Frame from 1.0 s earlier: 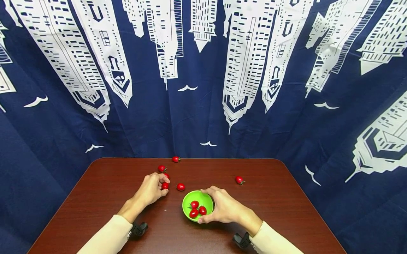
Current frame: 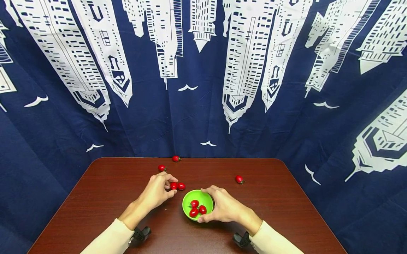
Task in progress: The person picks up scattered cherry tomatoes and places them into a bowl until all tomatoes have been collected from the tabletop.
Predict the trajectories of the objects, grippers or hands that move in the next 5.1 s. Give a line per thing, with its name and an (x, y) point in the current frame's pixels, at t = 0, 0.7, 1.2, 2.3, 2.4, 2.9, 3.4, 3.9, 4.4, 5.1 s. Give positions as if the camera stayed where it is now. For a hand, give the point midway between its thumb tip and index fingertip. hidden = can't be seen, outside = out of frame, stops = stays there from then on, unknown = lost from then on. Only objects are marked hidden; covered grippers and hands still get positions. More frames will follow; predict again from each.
red cherry tomato: (174, 186) (181, 190) (185, 194) (190, 207) stops
left hand: (181, 188) (188, 192) (192, 195) (195, 197) (195, 196) (193, 191) (191, 185) (189, 183) (189, 187) (188, 188)

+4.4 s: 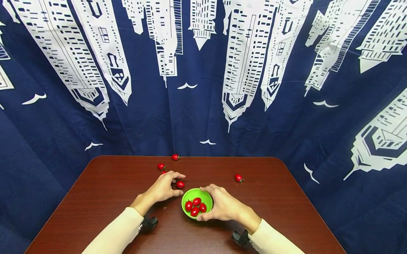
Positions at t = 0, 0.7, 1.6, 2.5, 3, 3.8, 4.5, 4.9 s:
red cherry tomato: (181, 185) (180, 185) (179, 186) (180, 183) (181, 182) (190, 187) (192, 189) (192, 196)
left hand: (188, 185) (188, 186) (186, 187) (188, 183) (189, 183) (197, 189) stops

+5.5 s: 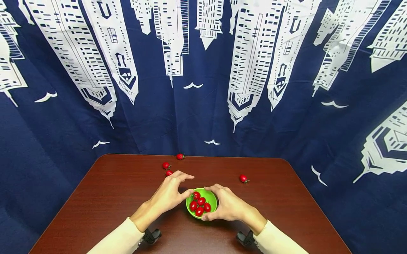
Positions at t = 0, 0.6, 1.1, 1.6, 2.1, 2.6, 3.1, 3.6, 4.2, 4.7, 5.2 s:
red cherry tomato: (169, 174) (169, 174) (169, 174) (169, 174) (168, 179) (168, 182) (172, 182) (178, 182) (188, 184) (195, 188) (201, 190)
left hand: (198, 184) (182, 176) (174, 175) (175, 177) (175, 180) (176, 183) (179, 183) (185, 183) (194, 186) (202, 190) (208, 192)

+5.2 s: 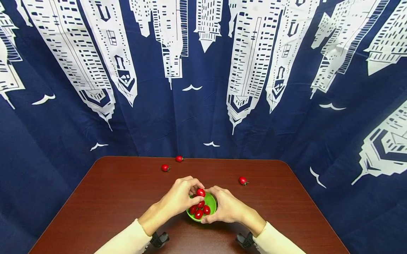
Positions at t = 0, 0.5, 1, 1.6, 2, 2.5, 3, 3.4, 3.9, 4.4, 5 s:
red cherry tomato: (200, 193) (202, 197) (201, 206) stops
red cherry tomato: (165, 168) (165, 168) (165, 168) (165, 168) (165, 168) (165, 168) (165, 168) (165, 168) (165, 172) (164, 173) (172, 172)
left hand: (207, 195) (211, 195) (206, 191) (196, 184) (188, 179) (178, 174) (173, 170) (175, 170) (175, 174) (174, 175) (179, 173)

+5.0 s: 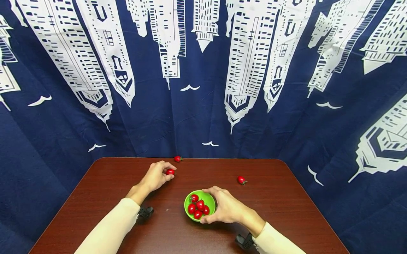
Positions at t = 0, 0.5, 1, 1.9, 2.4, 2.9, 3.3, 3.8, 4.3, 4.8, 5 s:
red cherry tomato: (170, 172) (180, 176) (187, 181) (199, 189) (202, 197) stops
left hand: (178, 173) (189, 177) (195, 182) (206, 191) (210, 190) (206, 184) (198, 176) (186, 167) (183, 162) stops

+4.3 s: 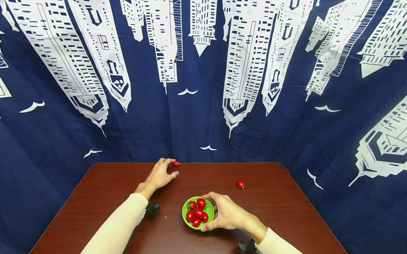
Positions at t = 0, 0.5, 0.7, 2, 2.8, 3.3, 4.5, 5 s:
red cherry tomato: (176, 164) (176, 164) (176, 164) (171, 171) (173, 172) (177, 172) (191, 189) (198, 198)
left hand: (180, 167) (182, 166) (183, 166) (178, 172) (180, 172) (184, 172) (197, 190) (206, 199)

